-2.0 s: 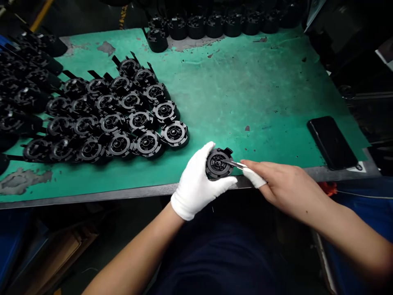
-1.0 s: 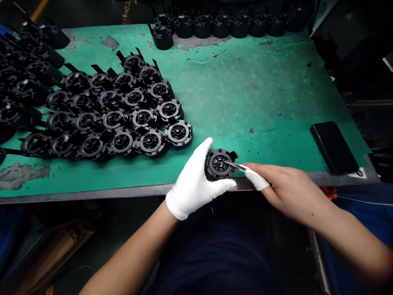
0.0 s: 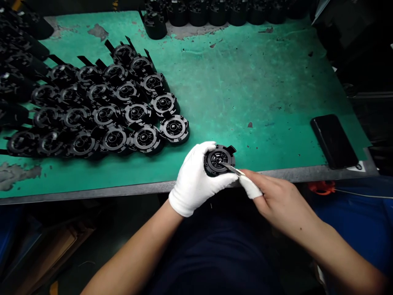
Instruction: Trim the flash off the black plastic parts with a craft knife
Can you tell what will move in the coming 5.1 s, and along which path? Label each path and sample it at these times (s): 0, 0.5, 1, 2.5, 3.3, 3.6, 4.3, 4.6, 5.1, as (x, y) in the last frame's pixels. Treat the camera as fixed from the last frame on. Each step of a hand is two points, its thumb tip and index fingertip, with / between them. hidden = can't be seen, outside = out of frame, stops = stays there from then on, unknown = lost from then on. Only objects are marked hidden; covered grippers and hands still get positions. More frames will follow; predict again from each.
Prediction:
craft knife: (238, 172) (238, 162) (236, 163) (249, 162) (240, 158) (244, 172) (237, 171) (236, 170) (232, 170)
left hand: (238, 179)/(219, 147) (240, 176)/(220, 144) (237, 172)/(223, 147) (244, 170)/(224, 154) (233, 179)/(230, 147) (242, 176)/(220, 149) (241, 176)/(221, 151) stops
right hand: (252, 185)/(238, 172) (250, 169)/(240, 160) (251, 170)/(240, 159) (264, 171)/(251, 162) (263, 162)/(246, 155) (265, 182)/(245, 169) (259, 183)/(238, 170) (259, 183)/(236, 169) (258, 185)/(235, 168)

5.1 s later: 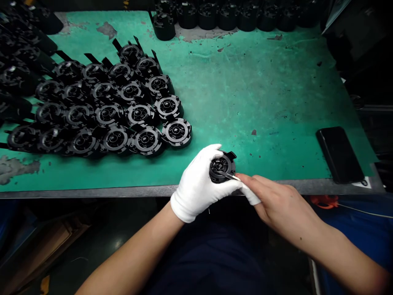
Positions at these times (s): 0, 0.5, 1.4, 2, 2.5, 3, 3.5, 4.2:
craft knife: (234, 178) (254, 175) (242, 168) (243, 166) (241, 165) (240, 165) (257, 173) (241, 181)
left hand: (244, 186)/(226, 160) (225, 172)/(225, 139) (234, 183)/(230, 142) (243, 187)/(230, 143) (241, 180)/(230, 142) (241, 180)/(229, 144) (231, 185)/(227, 145) (238, 187)/(228, 143)
right hand: (260, 196)/(236, 176) (281, 190)/(254, 177) (263, 172)/(245, 164) (265, 172)/(245, 162) (262, 172)/(247, 161) (259, 174)/(245, 162) (273, 183)/(256, 175) (268, 190)/(241, 175)

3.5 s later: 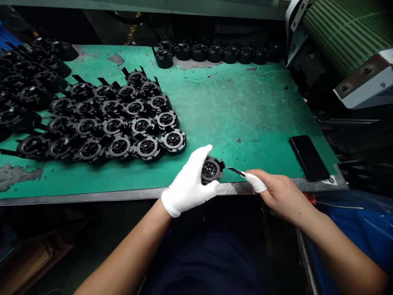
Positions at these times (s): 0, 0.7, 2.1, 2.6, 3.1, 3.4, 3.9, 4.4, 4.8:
craft knife: (242, 174) (229, 181) (209, 210) (267, 189) (224, 165) (220, 156) (226, 146) (238, 196) (236, 204)
round black plastic part: (211, 170) (214, 169) (206, 169) (206, 169) (202, 163) (202, 163) (203, 162) (211, 194) (212, 192)
left hand: (220, 183)/(214, 149) (226, 185)/(216, 148) (221, 180)/(201, 155) (215, 178)/(202, 151) (221, 178)/(194, 146) (216, 171)/(197, 147) (214, 170)/(200, 146) (205, 164)/(210, 152) (216, 192)/(216, 186)
right hand: (254, 181)/(241, 175) (251, 188)/(229, 176) (209, 219)/(204, 228) (271, 193)/(257, 204) (235, 170)/(225, 164) (234, 159)/(224, 154) (240, 151)/(229, 145) (217, 213)/(212, 184) (229, 207)/(219, 195)

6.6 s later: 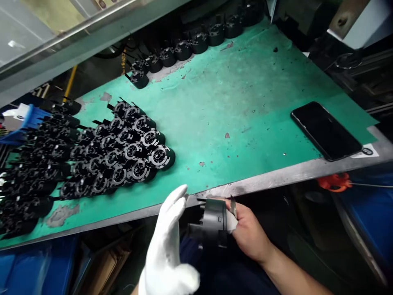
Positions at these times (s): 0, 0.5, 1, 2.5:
craft knife: (234, 209) (208, 211) (203, 207) (201, 205)
round black plastic part: (212, 225) (190, 214) stops
left hand: (201, 282)/(187, 202) (197, 210)/(188, 194) (198, 211)/(192, 198) (198, 215)/(200, 211)
right hand: (214, 215)/(203, 206) (214, 216)/(203, 214) (207, 211)/(197, 211) (206, 209)/(200, 218)

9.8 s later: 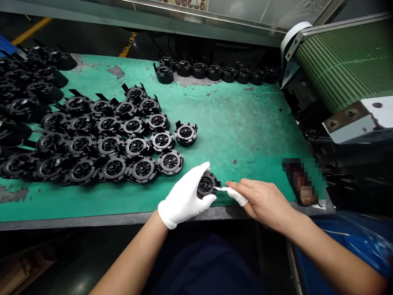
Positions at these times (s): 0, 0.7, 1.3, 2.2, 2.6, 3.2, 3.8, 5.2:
craft knife: (225, 189) (237, 180) (247, 160) (221, 175) (250, 144) (225, 190) stops
round black plastic part: (207, 185) (210, 184) (213, 190) (209, 186) (210, 188) (210, 186) (212, 188) (215, 190)
left hand: (212, 195)/(209, 164) (224, 203)/(203, 161) (214, 200)/(215, 168) (221, 193)/(203, 164) (214, 192)/(206, 162) (230, 205)/(212, 169) (233, 206)/(216, 172) (231, 211)/(217, 172)
right hand: (244, 194)/(228, 183) (250, 186)/(237, 178) (259, 167)/(248, 160) (232, 175)/(222, 172) (258, 151)/(248, 145) (246, 200)/(231, 187) (248, 205)/(232, 190) (240, 199)/(230, 189)

